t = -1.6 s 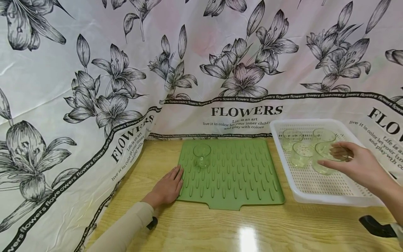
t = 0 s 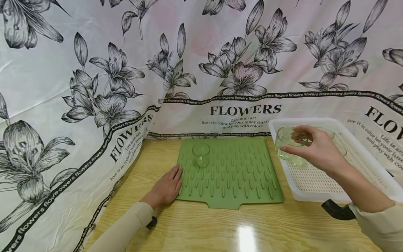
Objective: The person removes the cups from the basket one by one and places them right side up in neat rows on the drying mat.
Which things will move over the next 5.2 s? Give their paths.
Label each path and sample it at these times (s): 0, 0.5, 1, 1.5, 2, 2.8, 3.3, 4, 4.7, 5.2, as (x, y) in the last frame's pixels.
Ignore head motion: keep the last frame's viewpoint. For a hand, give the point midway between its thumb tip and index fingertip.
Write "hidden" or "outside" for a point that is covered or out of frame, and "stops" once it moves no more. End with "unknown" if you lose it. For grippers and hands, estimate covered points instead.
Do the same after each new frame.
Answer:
clear green glass cup: (292, 146) (271, 141) (254, 141) (243, 144) (238, 146) (232, 147) (229, 148) (227, 151) stops
right hand: (288, 139) (270, 135) (254, 135) (243, 140) (239, 142) (233, 144) (231, 145) (229, 145) (228, 148) (227, 149)

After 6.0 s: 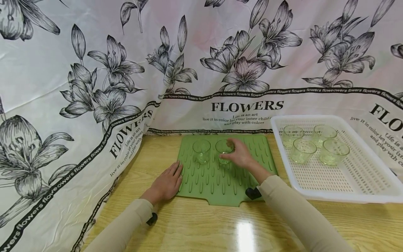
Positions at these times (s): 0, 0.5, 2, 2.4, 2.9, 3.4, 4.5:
right hand: (226, 147) (226, 147) (232, 146) (234, 146) (234, 147) (234, 147) (255, 143)

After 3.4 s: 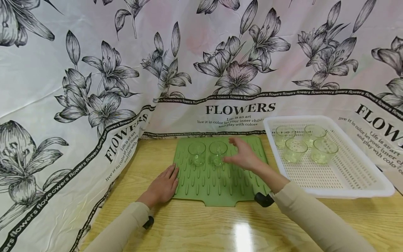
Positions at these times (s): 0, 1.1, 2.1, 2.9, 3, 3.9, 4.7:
right hand: (228, 148) (249, 144) (281, 136) (294, 137) (294, 138) (297, 144) (297, 150)

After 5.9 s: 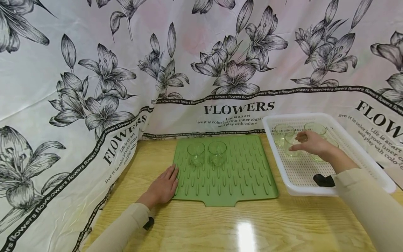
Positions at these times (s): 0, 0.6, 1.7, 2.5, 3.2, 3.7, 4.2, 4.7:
clear green glass cup: (294, 143) (298, 135) (298, 128) (289, 130) (279, 133) (268, 133) (257, 133) (248, 136)
right hand: (295, 141) (298, 131) (297, 123) (289, 124) (278, 129) (268, 127) (258, 127) (248, 132)

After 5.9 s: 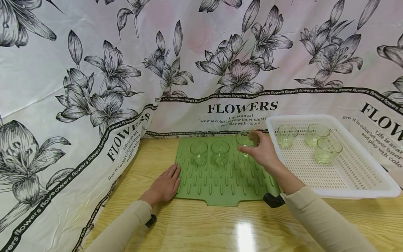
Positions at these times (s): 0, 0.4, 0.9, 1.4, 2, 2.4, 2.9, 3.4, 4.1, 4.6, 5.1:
right hand: (247, 140) (246, 142) (246, 143) (246, 145) (247, 145) (246, 145) (248, 143) (249, 138) (258, 138) (283, 136) (301, 135)

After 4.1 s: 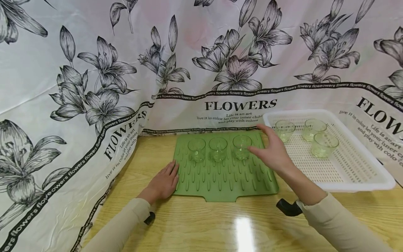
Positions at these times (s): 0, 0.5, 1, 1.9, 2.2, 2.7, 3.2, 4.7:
right hand: (256, 135) (281, 132) (298, 131) (319, 128) (324, 129) (326, 132) (324, 137) (323, 139)

